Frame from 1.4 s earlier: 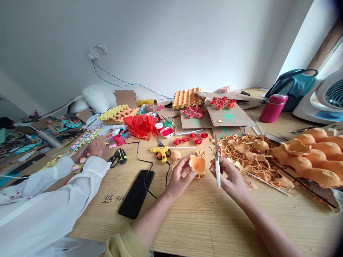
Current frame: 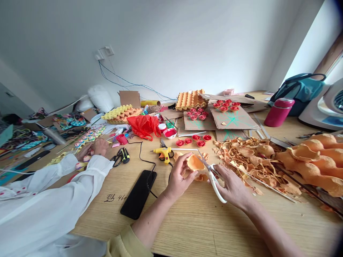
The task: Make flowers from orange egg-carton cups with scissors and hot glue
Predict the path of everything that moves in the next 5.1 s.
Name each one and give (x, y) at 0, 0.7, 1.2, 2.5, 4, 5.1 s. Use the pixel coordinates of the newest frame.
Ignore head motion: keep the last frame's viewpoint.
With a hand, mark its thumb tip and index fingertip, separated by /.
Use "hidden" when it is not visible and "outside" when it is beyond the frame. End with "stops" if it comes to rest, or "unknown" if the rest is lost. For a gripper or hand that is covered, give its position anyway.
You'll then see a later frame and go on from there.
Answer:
left hand: (197, 172)/(191, 155) (199, 175)/(195, 160) (195, 171)/(191, 158) (194, 170)/(192, 159) (189, 166)/(192, 155) (192, 169)/(195, 158)
right hand: (209, 178)/(213, 178) (209, 180)/(217, 183) (209, 178)/(219, 184) (208, 179)/(218, 184) (206, 179)/(211, 182) (206, 182)/(208, 183)

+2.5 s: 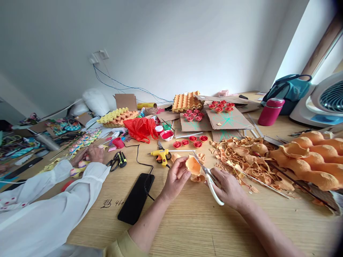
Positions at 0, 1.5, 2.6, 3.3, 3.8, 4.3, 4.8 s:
right hand: (205, 179)/(215, 184) (203, 180)/(208, 183) (203, 183)/(205, 184) (203, 182)/(206, 183) (202, 181)/(205, 181) (201, 182)/(209, 186) (202, 182)/(208, 184)

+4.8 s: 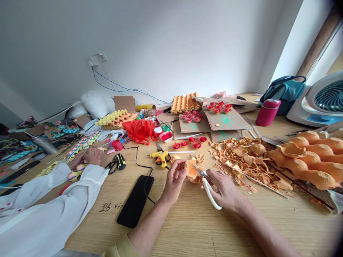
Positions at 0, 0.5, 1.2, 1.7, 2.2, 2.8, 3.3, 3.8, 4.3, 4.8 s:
left hand: (187, 169)/(187, 163) (185, 168)/(187, 162) (187, 169)/(189, 168) (183, 165)/(187, 165) (195, 178)/(191, 165) (187, 170)/(188, 161) (184, 168)/(186, 163) (189, 171)/(190, 165) (184, 168)/(187, 163) (187, 170)/(189, 166)

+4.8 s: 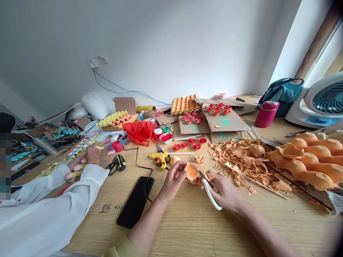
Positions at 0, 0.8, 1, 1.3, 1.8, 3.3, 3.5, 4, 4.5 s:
left hand: (187, 171)/(189, 167) (189, 172)/(188, 165) (193, 175)/(192, 169) (189, 172)/(192, 166) (185, 169)/(189, 165) (190, 174)/(190, 167) (189, 174)/(190, 167) (185, 171)/(188, 163) (190, 172)/(191, 168)

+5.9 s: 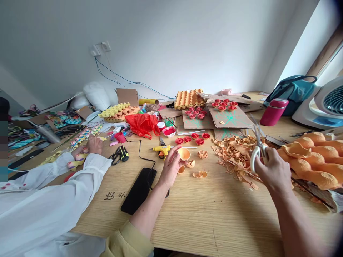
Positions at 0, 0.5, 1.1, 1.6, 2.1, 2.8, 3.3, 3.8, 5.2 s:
white-handled scissors: (258, 146) (237, 156) (223, 162) (223, 161) (226, 160) (226, 161) (223, 162) (223, 162) (220, 166)
orange egg-carton cup: (184, 154) (186, 155) (189, 159) (181, 161) (180, 166) (181, 168) (181, 168) (181, 168) hidden
orange egg-carton cup: (180, 152) (180, 152) (180, 152) (180, 152) (180, 152) (180, 152) (182, 154) (183, 145) (201, 155)
left hand: (180, 153)/(182, 148) (188, 158)/(184, 152) (190, 163)/(189, 152) (183, 163)/(181, 158) (181, 168)/(182, 162) (179, 165)/(180, 156) (180, 158)/(182, 151) (179, 150)/(179, 142) (194, 163)/(192, 152)
right hand: (252, 155)/(261, 159) (233, 159)/(242, 166) (219, 165)/(226, 171) (218, 165)/(227, 171) (221, 163)/(229, 170) (221, 165)/(227, 170) (219, 165)/(227, 171) (218, 165)/(227, 172) (215, 168)/(221, 174)

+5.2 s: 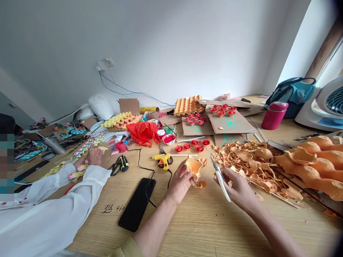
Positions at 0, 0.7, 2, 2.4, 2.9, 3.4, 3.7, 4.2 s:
white-handled scissors: (219, 176) (213, 180) (216, 178) (216, 177) (215, 178) (215, 180) (215, 180) (214, 184)
orange egg-carton cup: (193, 167) (190, 163) (196, 175) (196, 173) (188, 172) (198, 173) (197, 176) (194, 168)
left hand: (192, 173)/(190, 161) (189, 170)/(189, 162) (207, 184)/(196, 174) (203, 182)/(196, 171) (182, 171)/(192, 176) (200, 184)/(195, 163) (198, 183)/(201, 166) (196, 177)/(192, 161)
right hand: (214, 177)/(221, 184) (210, 182)/(217, 188) (210, 182)/(215, 187) (210, 180)/(216, 186) (210, 181)/(215, 187) (210, 182)/(215, 187) (209, 182)/(215, 188) (210, 185)/(213, 190)

